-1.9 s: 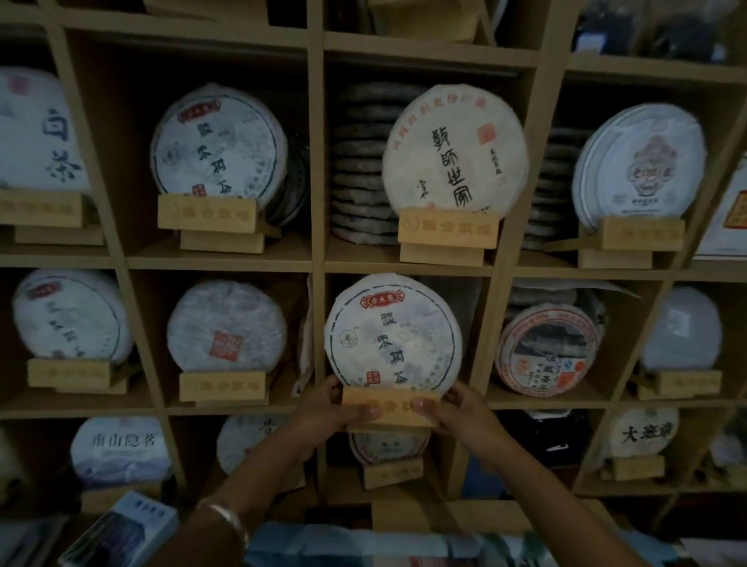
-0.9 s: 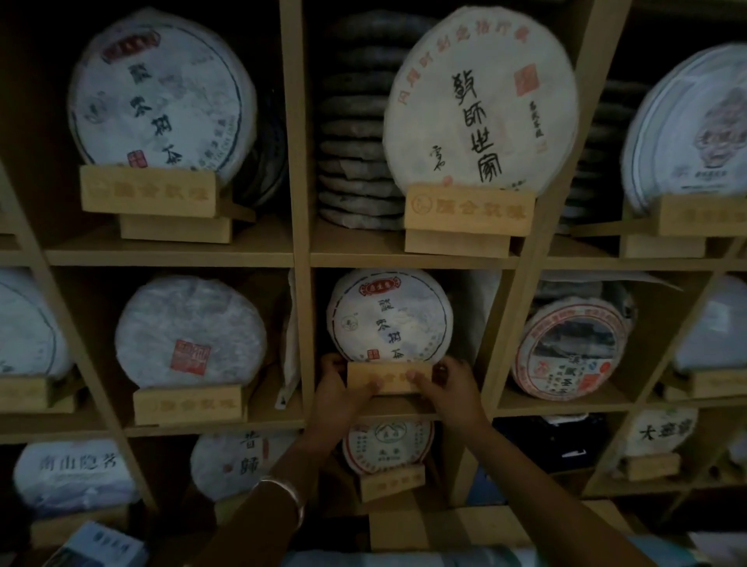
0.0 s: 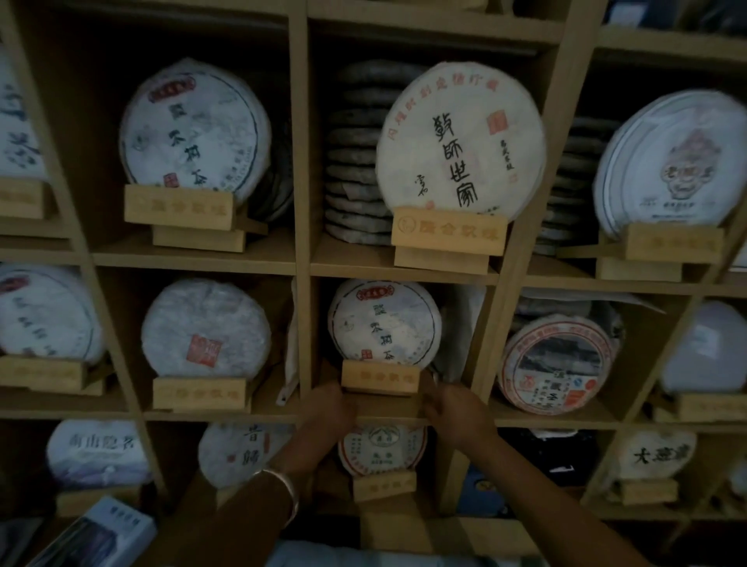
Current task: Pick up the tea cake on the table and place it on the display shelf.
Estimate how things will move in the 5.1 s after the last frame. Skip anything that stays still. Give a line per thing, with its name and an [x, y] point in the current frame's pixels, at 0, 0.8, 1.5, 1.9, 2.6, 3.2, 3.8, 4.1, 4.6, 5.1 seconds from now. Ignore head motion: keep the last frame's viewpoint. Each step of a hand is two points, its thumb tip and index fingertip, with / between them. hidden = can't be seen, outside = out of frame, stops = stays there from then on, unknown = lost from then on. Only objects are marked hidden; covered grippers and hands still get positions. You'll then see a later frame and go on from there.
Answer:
left hand: [350, 394]/[340, 390] [576, 537]/[564, 521] unknown
right hand: [427, 400]/[439, 421] outside unknown

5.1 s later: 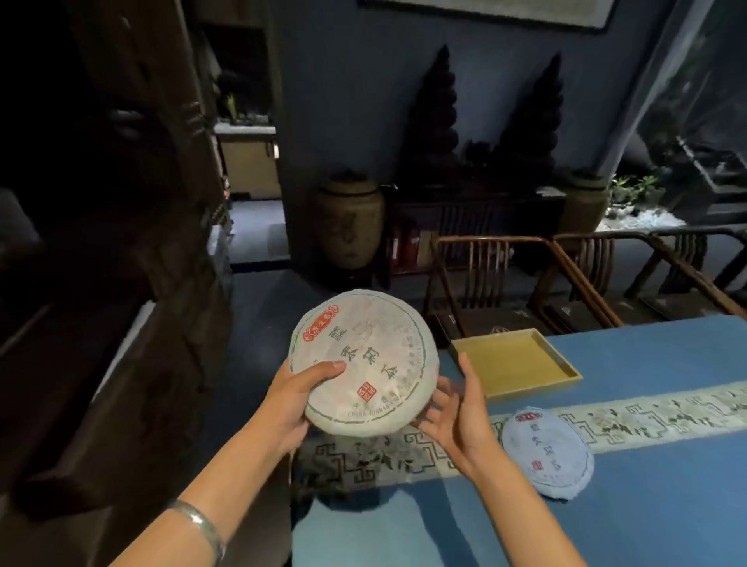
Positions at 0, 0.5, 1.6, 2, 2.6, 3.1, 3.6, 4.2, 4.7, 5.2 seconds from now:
white paper-wrapped tea cake with red label: [363, 362] outside outside outside outside outside outside outside outside outside
left hand: [345, 372]/[339, 343] outside outside outside outside outside outside outside outside outside
right hand: [451, 354]/[416, 366] [21, 339]/[32, 308] outside outside outside outside outside outside outside outside

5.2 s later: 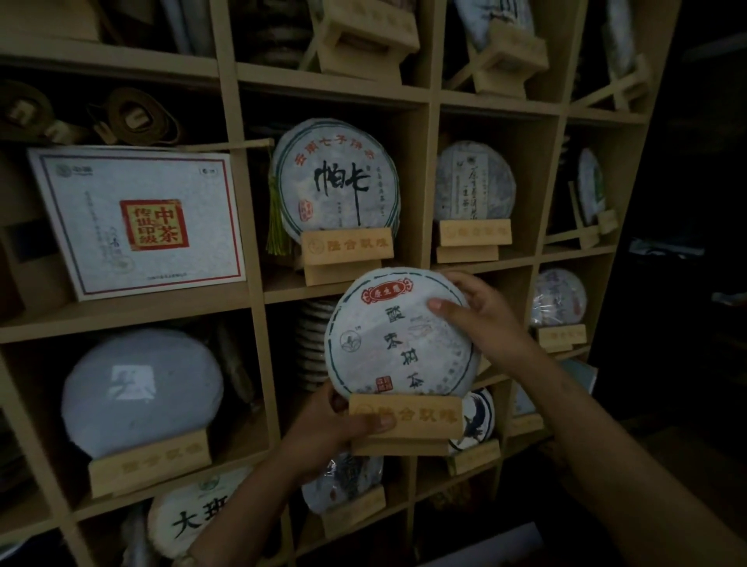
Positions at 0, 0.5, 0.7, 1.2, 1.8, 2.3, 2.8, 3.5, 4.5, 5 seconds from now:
white paper-wrapped tea cake with red label: [402, 339] [373, 354] [357, 340] [356, 351] [344, 354] [344, 353] [344, 352] [342, 352] [342, 352] hidden
wooden tea cake stand: [405, 421] [380, 427] [363, 414] [358, 415] [348, 411] [348, 409] [348, 407] [333, 412] [333, 412] hidden
left hand: [386, 428]/[375, 381] [367, 431]/[352, 390] [350, 417]/[338, 375] [347, 418]/[333, 383] [339, 412]/[318, 382] [337, 407]/[311, 380] [337, 407]/[312, 383] [320, 418]/[299, 399] outside unknown
right hand: [432, 298]/[430, 275] [411, 333]/[412, 314] [402, 345]/[399, 335] [394, 356]/[391, 347] [378, 360]/[378, 345] [375, 362]/[380, 347] [369, 363]/[386, 348] [384, 382]/[402, 359] outside unknown

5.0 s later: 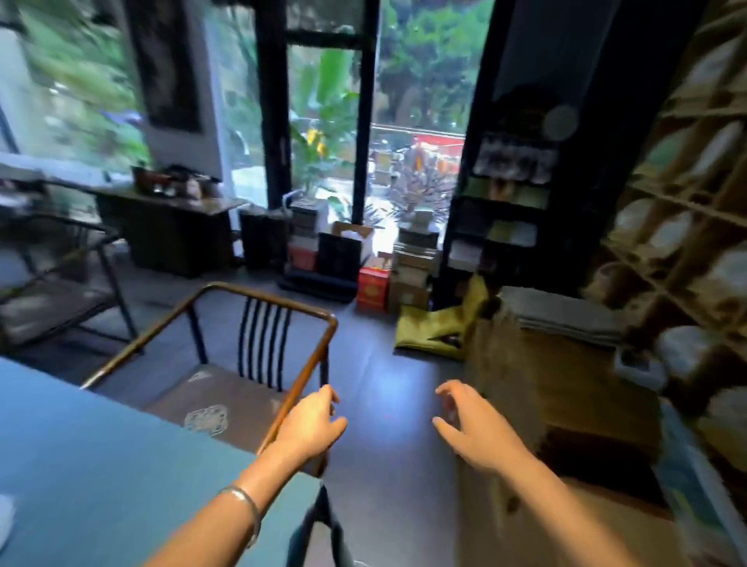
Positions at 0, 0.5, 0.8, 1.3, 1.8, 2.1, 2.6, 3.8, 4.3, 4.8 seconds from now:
white paper-wrapped tea cake with red label: [5, 520] [5, 520] [5, 520] [5, 520] outside outside outside [420, 234] [509, 227] [578, 209]
left hand: [340, 418]/[335, 403] [74, 519]/[64, 505] outside outside outside outside outside [410, 218]/[396, 207] [507, 221]/[504, 206] [557, 193]/[569, 179]
right hand: [435, 418]/[437, 393] [182, 436]/[178, 415] [88, 475]/[74, 457] outside outside outside outside [439, 218]/[438, 216] [529, 214]/[531, 208] [596, 184]/[617, 180]

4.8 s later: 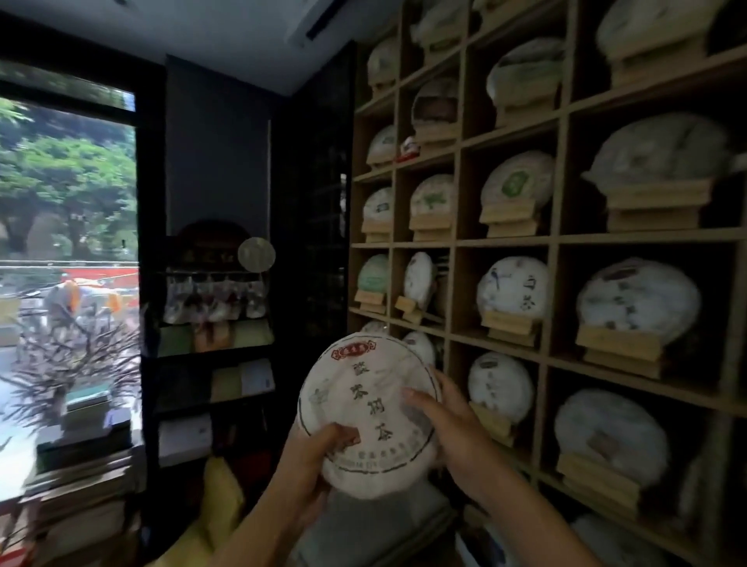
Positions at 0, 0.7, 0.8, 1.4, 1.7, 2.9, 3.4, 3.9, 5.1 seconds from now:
white paper-wrapped tea cake with red label: [370, 415] [608, 365] [652, 347] outside outside outside outside outside outside
left hand: [360, 437]/[350, 383] [564, 336]/[575, 332] [567, 324]/[571, 319] [735, 323]/[726, 279] [737, 311]/[728, 265] outside outside outside outside
right hand: [402, 388]/[414, 365] [633, 357]/[633, 335] [679, 347]/[683, 322] outside outside outside outside outside outside

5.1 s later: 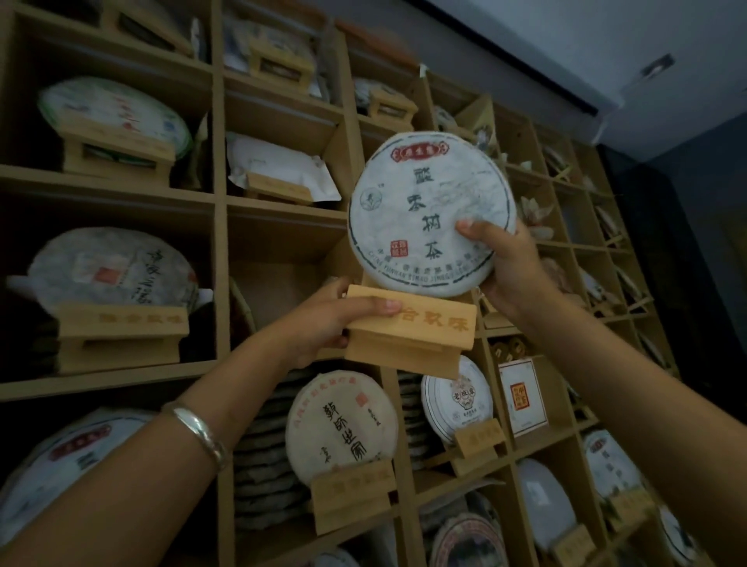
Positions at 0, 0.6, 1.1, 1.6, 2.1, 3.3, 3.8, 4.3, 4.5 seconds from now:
white paper-wrapped tea cake with red label: [432, 214] [379, 271] [382, 267] [363, 294] [353, 297] [321, 264] [316, 271] [302, 277] [299, 280]
wooden tea cake stand: [410, 329] [377, 342] [386, 340] [372, 362] [357, 369] [330, 320] [323, 324] [312, 324] [310, 324]
left hand: [399, 306]/[374, 285] [366, 322]/[348, 310] [374, 321]/[358, 313] [360, 335]/[342, 333] [344, 346]/[336, 340] [320, 297]/[306, 300] [319, 303]/[297, 298] [306, 307]/[291, 305] [305, 308]/[288, 304]
right hand: [456, 230]/[454, 201] [403, 255]/[397, 252] [404, 228]/[400, 245] [382, 251]/[406, 263] [360, 246]/[375, 236] [355, 254]/[356, 263] [347, 262]/[356, 263] [334, 267]/[338, 269] [330, 271]/[334, 272]

